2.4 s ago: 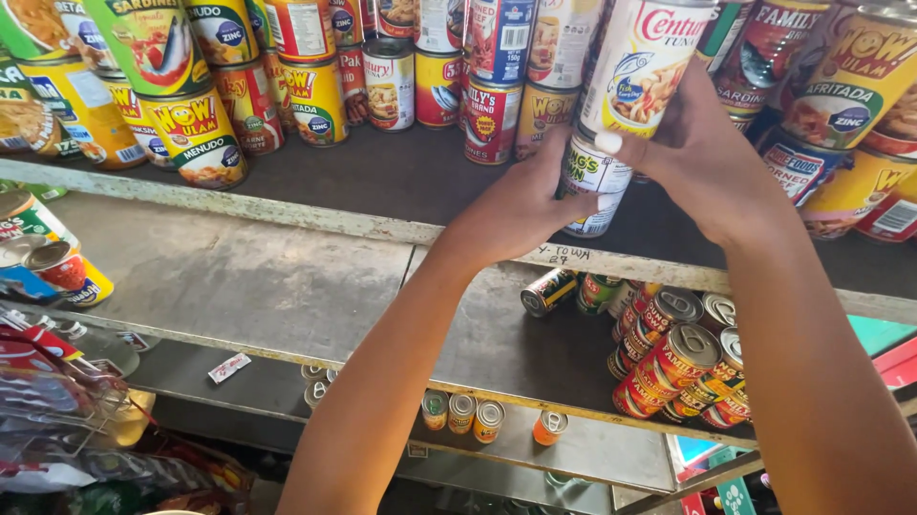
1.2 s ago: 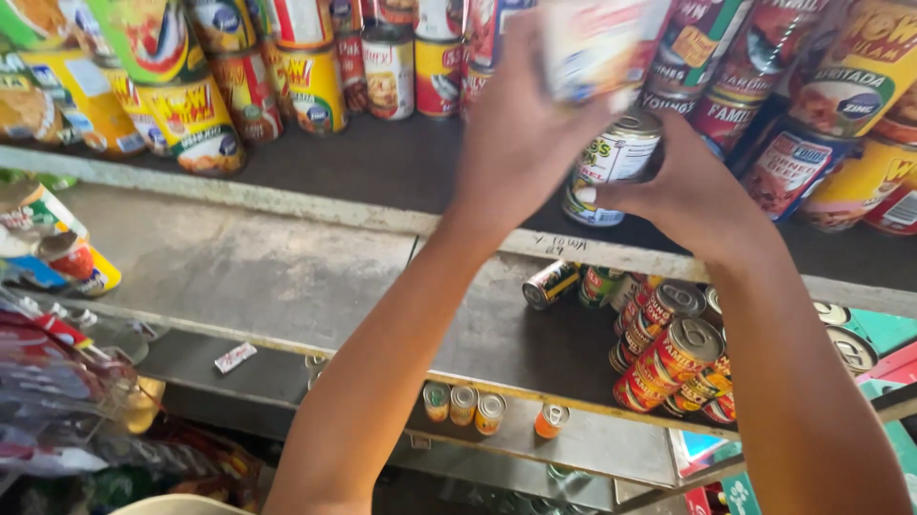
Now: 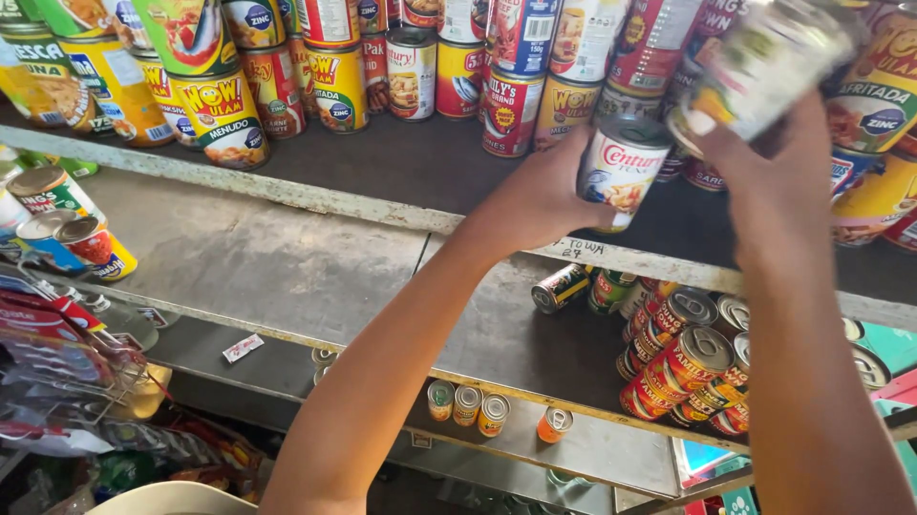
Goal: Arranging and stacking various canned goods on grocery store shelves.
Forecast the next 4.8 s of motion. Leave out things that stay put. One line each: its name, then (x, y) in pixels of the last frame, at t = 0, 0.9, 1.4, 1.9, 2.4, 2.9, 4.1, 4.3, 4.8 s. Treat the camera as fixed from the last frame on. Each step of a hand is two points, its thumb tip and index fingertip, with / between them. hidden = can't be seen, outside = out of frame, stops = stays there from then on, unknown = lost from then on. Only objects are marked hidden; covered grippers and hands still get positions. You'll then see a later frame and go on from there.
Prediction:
white and yellow Century Tuna can: (620, 175) (607, 189) (607, 189) (607, 189) (615, 187) (609, 185) (653, 171) stops
Young's Town mackerel can: (759, 74) (674, 194) (675, 198) (670, 198) (679, 193) (676, 193) (663, 207) (667, 205) (912, 147)
white and red Century Tuna can: (411, 74) (414, 83) (468, 47) (659, 76) (649, 75) (649, 75) (796, 100) (744, 90) (749, 175)
left hand: (616, 224)/(606, 146) (408, 92)/(391, 30) (497, 24)/outside (691, 71)/outside (641, 165)/(623, 76) (621, 172)/(605, 112) (750, 161)/(733, 65) (729, 142)/(700, 61) (720, 248)/(697, 156)
right hand: (694, 128)/(738, 72) (656, 214)/(689, 144) (655, 217)/(688, 151) (651, 220)/(684, 154) (658, 214)/(689, 145) (660, 217)/(688, 149) (655, 223)/(676, 182) (651, 226)/(678, 156) (849, 174)/outside

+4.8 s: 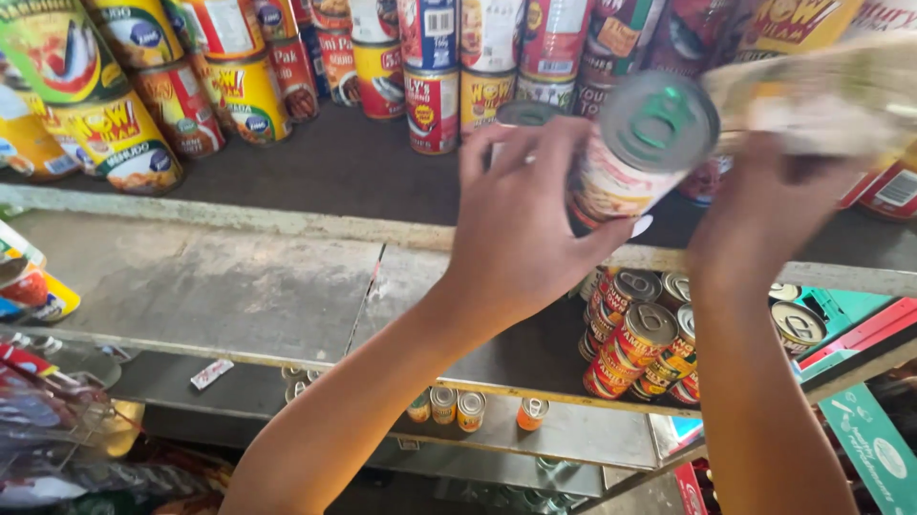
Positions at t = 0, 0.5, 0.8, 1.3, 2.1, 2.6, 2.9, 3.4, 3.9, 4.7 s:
white and yellow Century Tuna can: (521, 136) (521, 136) (521, 136) (521, 136) (521, 136) (521, 136) (521, 136) (521, 136) (503, 161) (410, 60)
Young's Town mackerel can: (810, 103) (772, 94) (704, 66) (696, 62) (643, 39) (544, 65) (547, 65) (425, 102) (445, 157) (444, 166)
white and red Century Tuna can: (639, 150) (634, 180) (640, 184) (635, 176) (629, 192) (631, 185) (633, 188) (602, 196) stops
left hand: (628, 224)/(590, 136) (635, 235)/(591, 182) (639, 230)/(600, 157) (639, 224)/(599, 166) (656, 75)/(595, 2) (573, 86)/(516, 15) (566, 120)/(516, 31) (455, 137)/(401, 72) (461, 186)/(409, 108) (447, 151)/(418, 99)
right hand: (755, 136)/(848, 103) (718, 125)/(813, 83) (661, 99)/(734, 16) (657, 102)/(718, 26) (605, 161)/(663, 69) (609, 160)/(664, 84) (609, 160)/(664, 86) (619, 135)/(663, 83) (514, 159)/(521, 88) (427, 47)/outside

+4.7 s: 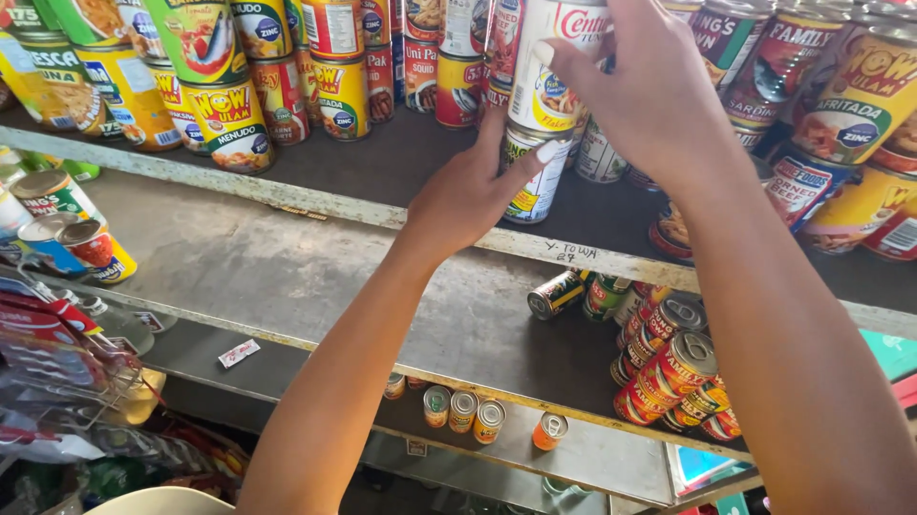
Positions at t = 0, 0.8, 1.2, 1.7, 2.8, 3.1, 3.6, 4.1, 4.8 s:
white and yellow Century Tuna can: (559, 64) (562, 64) (559, 71) (633, 153) (623, 189) stops
Young's Town mackerel can: (530, 172) (532, 170) (531, 175) (529, 164) (524, 170) (519, 174) (520, 173) (468, 117) (513, 166)
white and red Century Tuna can: (673, 229) (673, 229) (673, 229) (673, 229) (533, 76) (528, 78) (546, 78) (578, 94) (674, 84)
left hand: (541, 157)/(513, 105) (539, 156)/(512, 104) (538, 157)/(511, 104) (538, 154)/(513, 108) (528, 159)/(505, 100) (526, 163)/(503, 104) (529, 161)/(509, 103) (494, 125)/(453, 85) (534, 184)/(497, 114)
right hand: (553, 55)/outside (558, 52)/(582, 10) (574, 63)/(592, 41) (639, 156)/(660, 93) (563, 34)/(581, 22) (553, 30)/(570, 11) (546, 84)/(570, 34) (580, 104)/(626, 1) (659, 113)/(735, 22)

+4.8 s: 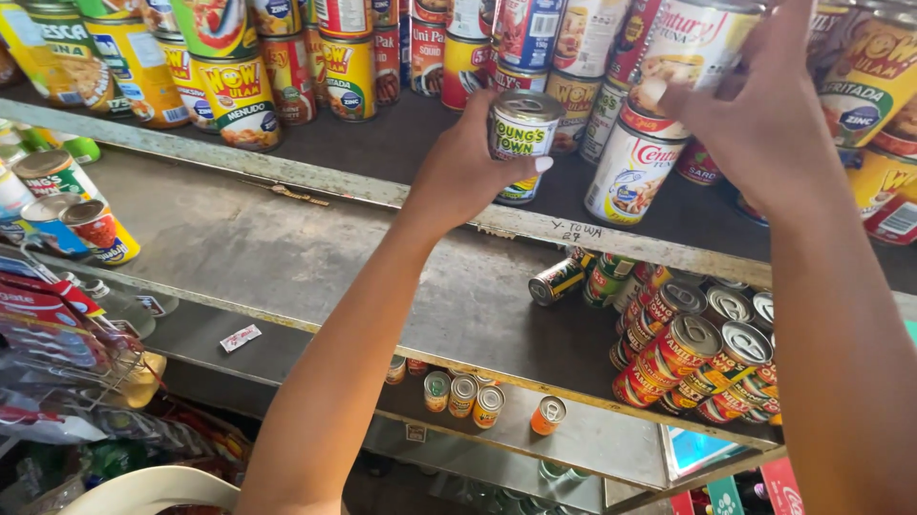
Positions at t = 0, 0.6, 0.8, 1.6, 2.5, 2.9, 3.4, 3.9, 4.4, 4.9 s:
white and yellow Century Tuna can: (635, 170) (631, 182) (629, 181) (693, 169) (716, 159) (727, 171) (740, 168) (755, 160) (752, 152) (752, 152)
Young's Town mackerel can: (521, 147) (524, 154) (522, 152) (524, 148) (525, 141) (534, 142) (534, 142) (534, 142) (532, 148) (661, 178)
white and red Century Tuna can: (685, 61) (686, 74) (690, 78) (752, 75) (781, 64) (814, 64) (792, 79) (817, 70) (804, 71) (804, 71)
left hand: (542, 165)/(505, 96) (540, 171)/(504, 96) (541, 171)/(504, 97) (540, 168)/(514, 104) (541, 180)/(514, 101) (681, 152)/(682, 103) (718, 167)/(716, 119) (722, 142)/(731, 117) (557, 150)/(517, 85) (654, 143)/(639, 122)
right hand: (667, 94)/(745, 3) (656, 151)/(683, 33) (641, 165)/(674, 63) (696, 174)/(717, 116) (713, 177)/(745, 145) (757, 187)/(774, 182) (742, 198)/(749, 192) (739, 197)/(736, 189) (714, 187)/(710, 185) (671, 206)/(675, 155)

